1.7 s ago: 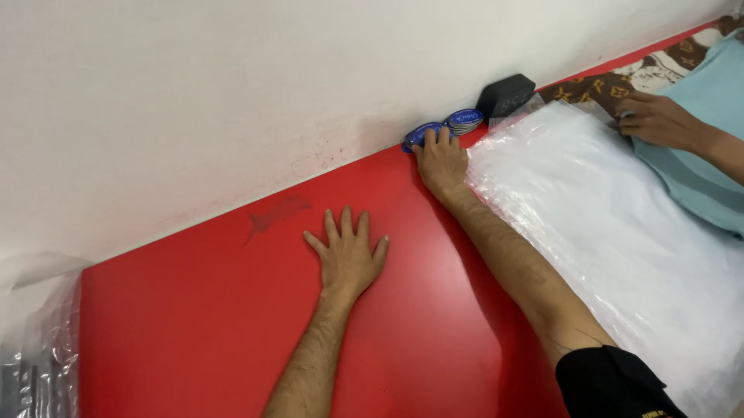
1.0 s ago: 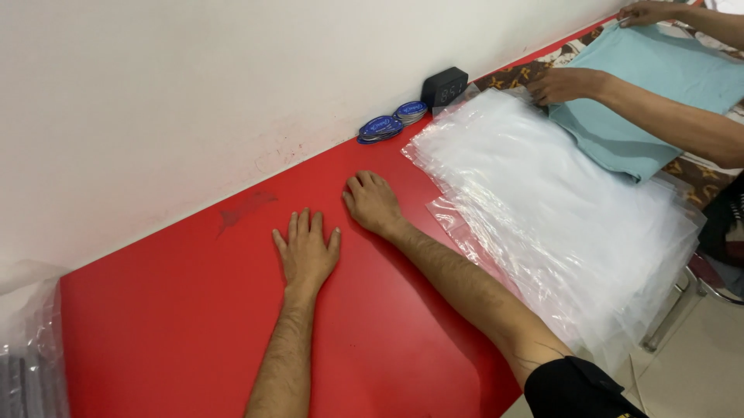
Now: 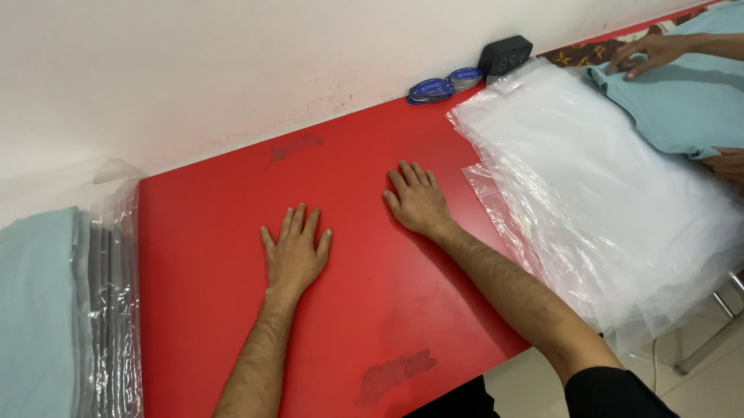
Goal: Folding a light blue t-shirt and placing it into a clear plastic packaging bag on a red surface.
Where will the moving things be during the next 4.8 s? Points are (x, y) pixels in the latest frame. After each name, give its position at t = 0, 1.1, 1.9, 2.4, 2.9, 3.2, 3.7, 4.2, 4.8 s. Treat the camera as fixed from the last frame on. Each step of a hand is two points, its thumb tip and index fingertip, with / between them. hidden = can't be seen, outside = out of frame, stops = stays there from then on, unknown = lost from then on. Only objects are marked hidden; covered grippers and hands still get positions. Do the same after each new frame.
light blue t-shirt: (692, 95) (692, 95) (659, 155) (639, 156) (608, 163) (531, 195) (372, 237) (329, 233) (335, 239)
left hand: (328, 231)/(318, 212) (477, 221)/(475, 212) (508, 199)/(503, 194) (539, 168)/(531, 162) (566, 151)/(548, 158) (487, 203)/(479, 173) (319, 260)/(337, 226) (256, 218)/(252, 177) (239, 239)/(237, 217)
right hand: (386, 190)/(391, 174) (546, 193)/(543, 185) (603, 186)/(603, 176) (594, 239)/(597, 197) (591, 210)/(588, 183) (516, 285)/(490, 258) (496, 181)/(516, 158) (459, 242)/(470, 236) (354, 154)/(359, 146)

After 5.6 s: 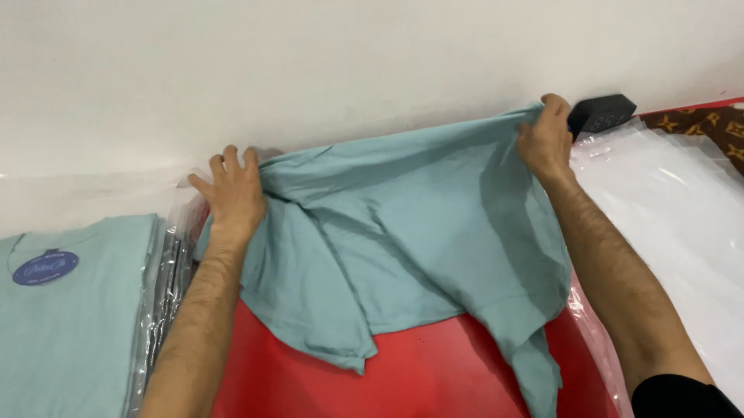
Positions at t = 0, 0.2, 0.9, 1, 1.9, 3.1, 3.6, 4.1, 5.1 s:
light blue t-shirt: (407, 226) (394, 236) (390, 244) (390, 244) (398, 254) (405, 243) (401, 247) (409, 246) (397, 248)
left hand: (248, 182)/(249, 157) (321, 237)/(309, 211) (253, 365)/(274, 339) (234, 368)/(253, 343) (209, 400)/(222, 380) (330, 234)/(303, 216) (323, 241)/(302, 222) (296, 272)/(272, 250) (229, 385)/(221, 400)
right hand: (524, 125)/(543, 99) (481, 186)/(493, 167) (563, 254)/(580, 247) (546, 261)/(573, 265) (601, 259)/(600, 247) (370, 193)/(369, 181) (246, 175)/(239, 161) (344, 225)/(340, 204) (377, 230)/(376, 205)

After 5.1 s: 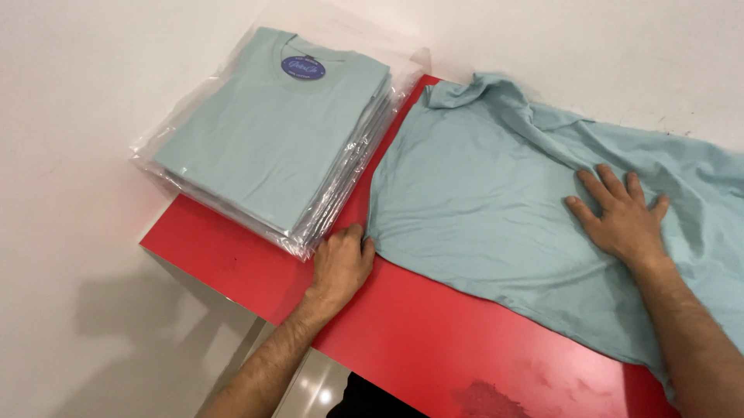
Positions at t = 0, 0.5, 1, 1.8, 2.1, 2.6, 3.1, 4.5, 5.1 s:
light blue t-shirt: (587, 226) (581, 232) (587, 232) (571, 238) (568, 233) (552, 233) (559, 236) (559, 230) (574, 234)
left hand: (367, 240)/(356, 246) (351, 232)/(357, 226) (358, 239)/(351, 222) (498, 157)/(487, 131) (490, 160)/(480, 133) (493, 163)/(482, 134) (490, 163)/(479, 136) (433, 286)/(452, 265) (349, 242)/(365, 234)
right hand: (570, 199)/(580, 175) (570, 198)/(579, 176) (571, 198)/(579, 175) (659, 202)/(673, 187) (675, 200)/(688, 184) outside outside outside outside

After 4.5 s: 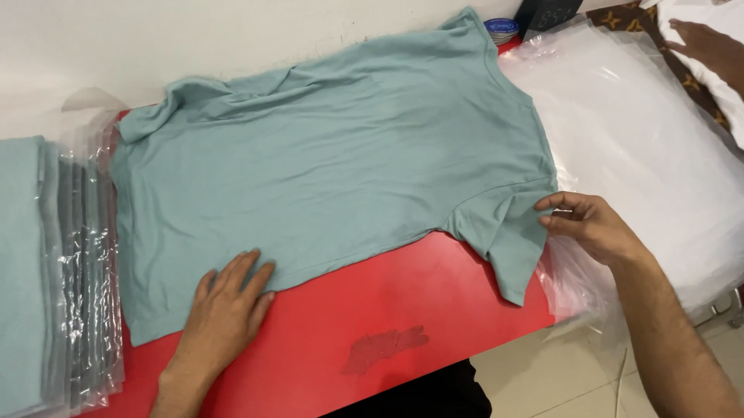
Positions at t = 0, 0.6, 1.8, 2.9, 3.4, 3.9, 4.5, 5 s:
light blue t-shirt: (337, 168) (335, 168) (331, 140) (326, 131) (337, 141) (350, 145) (330, 156) (335, 152)
left hand: (266, 296)/(269, 266) (167, 322)/(178, 302) (141, 209)/(141, 187) (224, 251)/(211, 223) (163, 258)/(158, 260) (143, 272)/(140, 273) (281, 231)/(278, 211) (443, 127)/(443, 98)
right hand: (543, 221)/(536, 210) (553, 239)/(538, 232) (500, 62)/(497, 52) unknown

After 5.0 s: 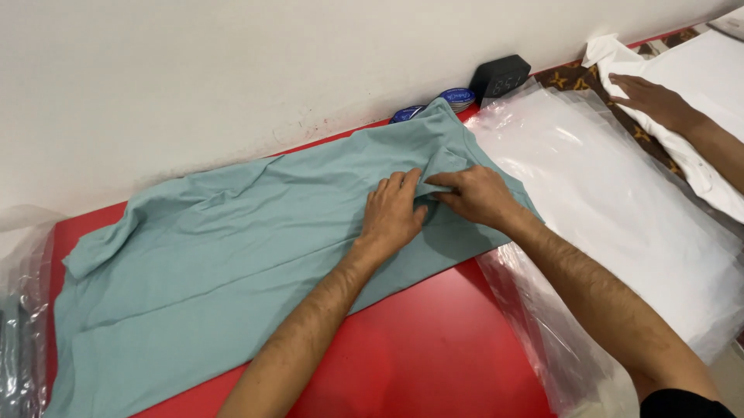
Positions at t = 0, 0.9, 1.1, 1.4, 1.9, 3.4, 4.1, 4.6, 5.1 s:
left hand: (419, 209)/(416, 179) (385, 176)/(380, 174) (379, 179)/(376, 168) (388, 180)/(385, 156) (416, 200)/(400, 175) (419, 206)/(403, 181) (418, 205)/(404, 179) (373, 179)/(364, 162) (392, 188)/(391, 182)
right hand: (437, 194)/(426, 180) (436, 141)/(429, 132) (446, 130)/(440, 119) (439, 183)/(433, 178) (431, 179)/(433, 178) (368, 133)/(353, 129) (429, 144)/(431, 132) (434, 140)/(431, 132) (468, 162)/(461, 155)

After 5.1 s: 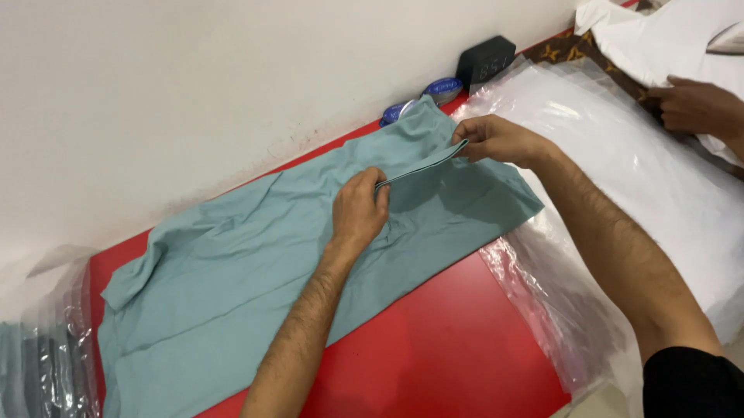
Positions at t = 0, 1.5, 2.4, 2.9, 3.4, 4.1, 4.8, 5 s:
light blue t-shirt: (320, 255) (324, 251) (321, 257) (322, 255) (337, 233) (328, 243) (335, 278) (331, 288)
left hand: (385, 190)/(383, 185) (392, 218)/(395, 203) (419, 231)/(414, 211) (442, 244)/(427, 212) (388, 287)/(372, 252) (179, 355)/(152, 334) (188, 395)/(155, 383) (191, 366)/(156, 349)
right hand: (459, 155)/(451, 149) (428, 211)/(426, 200) (425, 208)/(427, 180) (473, 211)/(465, 185) (400, 266)/(386, 230) (398, 267)/(384, 231) (419, 273)/(409, 237) (414, 245)/(411, 224)

